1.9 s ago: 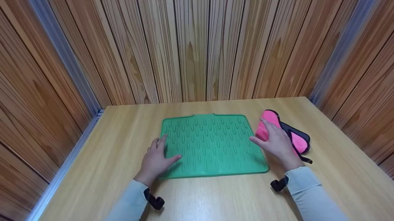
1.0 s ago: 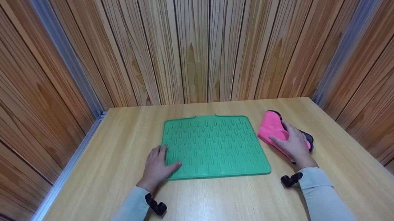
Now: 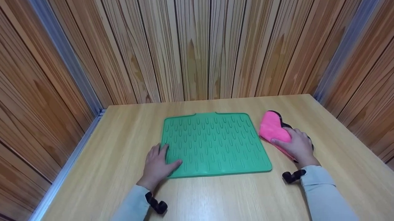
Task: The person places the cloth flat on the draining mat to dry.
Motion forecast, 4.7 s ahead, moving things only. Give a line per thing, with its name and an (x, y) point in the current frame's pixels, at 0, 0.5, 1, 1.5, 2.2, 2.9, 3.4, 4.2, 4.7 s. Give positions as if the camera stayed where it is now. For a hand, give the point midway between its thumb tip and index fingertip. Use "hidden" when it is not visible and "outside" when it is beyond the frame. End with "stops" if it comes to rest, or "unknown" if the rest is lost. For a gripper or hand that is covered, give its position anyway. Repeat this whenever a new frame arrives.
pink cloth with black trim: (282, 134) (280, 135) (278, 134) (278, 135) (276, 135) (271, 133) (264, 129) (248, 129) (236, 130)
right hand: (280, 134) (280, 134) (282, 131) (282, 131) (279, 129) (275, 125) (269, 123) (252, 122) (240, 123)

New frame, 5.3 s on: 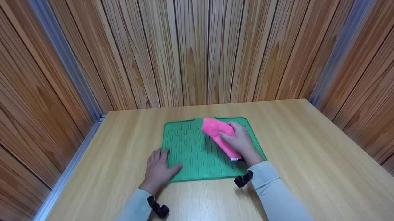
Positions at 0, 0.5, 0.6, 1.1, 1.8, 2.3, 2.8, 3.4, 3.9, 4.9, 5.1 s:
pink cloth with black trim: (220, 136) (213, 139) (212, 141) (209, 144) stops
right hand: (225, 129) (218, 133) (217, 134) (212, 141) (210, 145) (210, 143) (218, 141) (226, 148) (226, 154) stops

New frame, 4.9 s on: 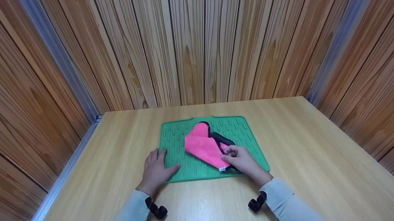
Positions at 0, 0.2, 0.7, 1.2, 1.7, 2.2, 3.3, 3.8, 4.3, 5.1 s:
left hand: (175, 157) (177, 155) (187, 151) (192, 148) (191, 147) (188, 147) (194, 149) (188, 149) (186, 148) (195, 151)
right hand: (225, 157) (225, 155) (225, 153) (226, 154) (228, 153) (233, 147) (226, 155) (233, 148) (234, 146) (226, 150)

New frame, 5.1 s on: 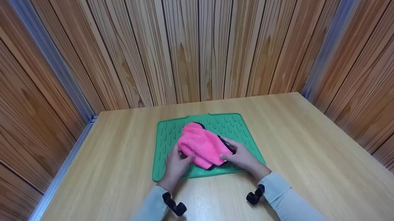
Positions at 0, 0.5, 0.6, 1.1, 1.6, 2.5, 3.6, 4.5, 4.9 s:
left hand: (191, 148) (187, 148) (186, 148) (181, 147) (177, 143) (180, 146) (181, 154) (169, 152) (174, 153)
right hand: (223, 146) (226, 146) (228, 144) (235, 140) (236, 138) (237, 139) (238, 141) (248, 141) (244, 145)

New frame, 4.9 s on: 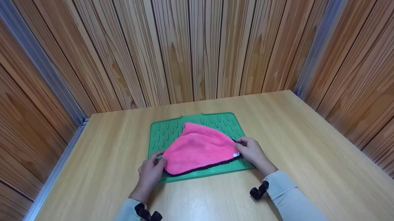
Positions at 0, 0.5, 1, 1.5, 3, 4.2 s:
left hand: (168, 155) (168, 148) (166, 145) (162, 148) (166, 146) (163, 142)
right hand: (237, 144) (228, 135) (229, 133) (237, 139) (238, 132) (237, 128)

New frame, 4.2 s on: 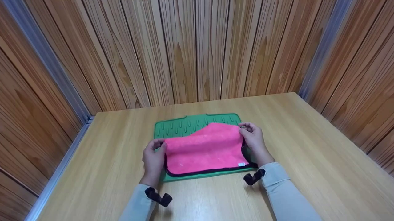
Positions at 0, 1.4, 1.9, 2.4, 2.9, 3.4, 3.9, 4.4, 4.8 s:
left hand: (167, 142) (170, 147) (170, 144) (171, 147) (170, 144) (169, 132) (169, 127) (169, 129) (174, 132)
right hand: (241, 129) (240, 134) (239, 134) (238, 137) (238, 136) (238, 122) (232, 117) (229, 120) (228, 121)

